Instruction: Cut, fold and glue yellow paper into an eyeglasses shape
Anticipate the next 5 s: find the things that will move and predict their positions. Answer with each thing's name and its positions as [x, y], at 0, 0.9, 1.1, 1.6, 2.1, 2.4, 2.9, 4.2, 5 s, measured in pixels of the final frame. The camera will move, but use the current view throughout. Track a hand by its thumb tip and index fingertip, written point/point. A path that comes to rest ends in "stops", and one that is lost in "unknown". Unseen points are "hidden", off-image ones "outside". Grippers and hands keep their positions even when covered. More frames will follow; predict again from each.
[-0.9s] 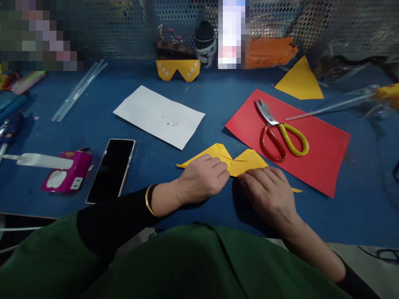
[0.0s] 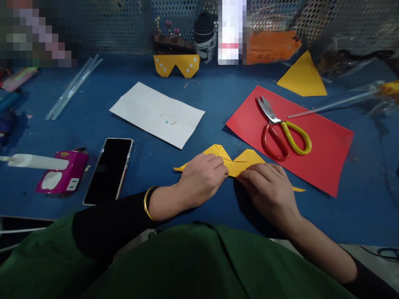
left hand: [228, 173]/[223, 177] [228, 169]/[218, 170] [229, 169]/[217, 167] [232, 181]/[229, 180] [230, 185]/[229, 178] [229, 185]/[229, 177] [227, 184]/[229, 176] [244, 206]/[252, 178] [249, 212]/[257, 177]
right hand: [241, 176]/[240, 179] [239, 172]/[243, 178] [239, 171]/[243, 177] [243, 171]/[241, 171] [246, 174]/[248, 177] [246, 175]/[250, 180] [252, 174]/[256, 166] [261, 175]/[263, 173] [265, 175]/[271, 173]

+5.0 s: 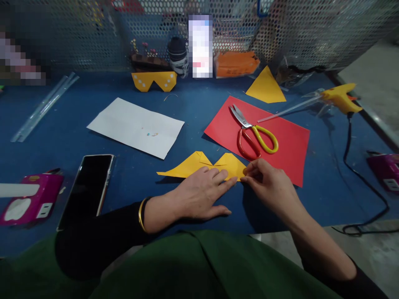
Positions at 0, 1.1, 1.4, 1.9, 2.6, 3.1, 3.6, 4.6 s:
left hand: [232, 214]/[237, 179] [237, 212]/[243, 178] [236, 211]/[243, 178] [236, 211]/[242, 178] [238, 211]/[246, 179] stops
right hand: [244, 176]/[248, 174] [253, 176]/[255, 175] [260, 180]/[261, 183] [257, 178]/[257, 179] [261, 177]/[260, 178] [264, 178]/[266, 173] [253, 194]/[246, 177] [301, 172]/[294, 173]

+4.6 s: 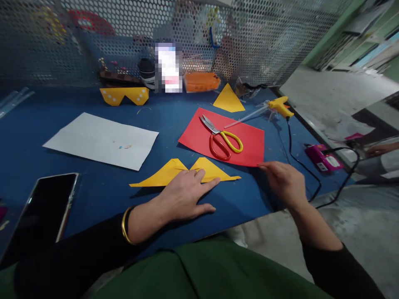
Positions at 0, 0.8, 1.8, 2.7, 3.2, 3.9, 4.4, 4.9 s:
scissors with red and yellow handles: [219, 135] [220, 134] [220, 133] [215, 122] stops
left hand: [216, 209]/[218, 181] [215, 208]/[219, 181] [216, 207]/[219, 180] [215, 207]/[219, 180] [216, 207]/[220, 180] [218, 207]/[218, 178] [214, 207]/[211, 181] [187, 184]/[182, 187]
right hand: [262, 167]/[258, 169] [263, 159]/[265, 166] [266, 164]/[260, 162] [254, 164]/[251, 156] [221, 200]/[222, 179] [212, 204]/[221, 176] [210, 205]/[215, 183] [208, 204]/[215, 182]

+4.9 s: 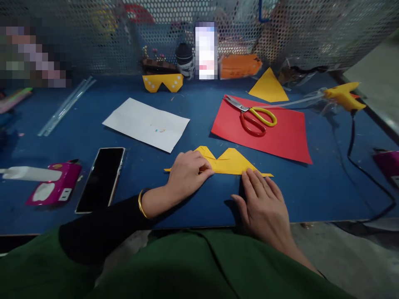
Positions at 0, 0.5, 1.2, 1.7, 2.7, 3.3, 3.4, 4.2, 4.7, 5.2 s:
left hand: [212, 170]/[208, 173] [209, 169]/[205, 174] [206, 167]/[202, 174] [200, 168]/[197, 174] [197, 169]/[192, 172] [199, 168]/[187, 170] [199, 167]/[186, 170] [189, 167]/[182, 169] [190, 168]/[179, 170] [183, 166]/[176, 170]
right hand: [233, 193]/[243, 173] [212, 194]/[216, 172] [206, 195]/[212, 173] [201, 196]/[209, 173] [195, 197]/[202, 173] [196, 196]/[200, 173] [194, 196]/[199, 174] [190, 195]/[198, 172] [188, 195]/[194, 173] [181, 193]/[188, 172]

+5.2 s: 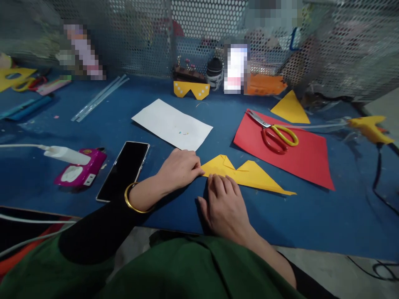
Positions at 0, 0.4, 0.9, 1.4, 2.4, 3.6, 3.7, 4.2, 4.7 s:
left hand: [204, 169]/[196, 172] [200, 169]/[192, 171] [192, 166]/[189, 168] [194, 188]/[198, 175] [196, 188]/[199, 172] [218, 194]/[216, 176] [212, 192]/[211, 175] [197, 188]/[201, 172] [197, 184]/[198, 173]
right hand: [200, 195]/[209, 176] [201, 196]/[209, 177] [201, 197]/[204, 176] [196, 193]/[198, 176] [273, 201]/[272, 186] [257, 205]/[259, 185] [266, 205]/[269, 186] [279, 206]/[282, 188] [279, 205]/[280, 189]

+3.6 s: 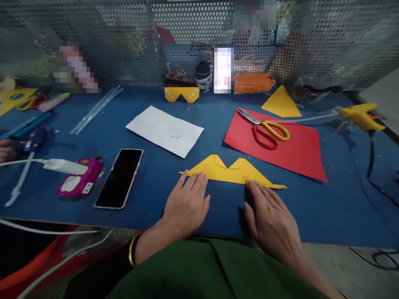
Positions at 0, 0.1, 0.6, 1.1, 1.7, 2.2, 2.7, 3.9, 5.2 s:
left hand: [208, 194]/[207, 177] [203, 192]/[202, 176] [188, 190]/[192, 174] [188, 186]/[190, 175] [234, 213]/[229, 179] [234, 208]/[229, 178] [233, 207]/[230, 178] [219, 183]/[218, 186] [218, 179]/[216, 184]
right hand: [247, 203]/[248, 182] [256, 202]/[259, 183] [269, 202]/[272, 183] [268, 200]/[269, 185] [241, 199]/[239, 183] [252, 204]/[256, 181] [245, 204]/[251, 182] [235, 200]/[230, 183] [237, 185]/[228, 178]

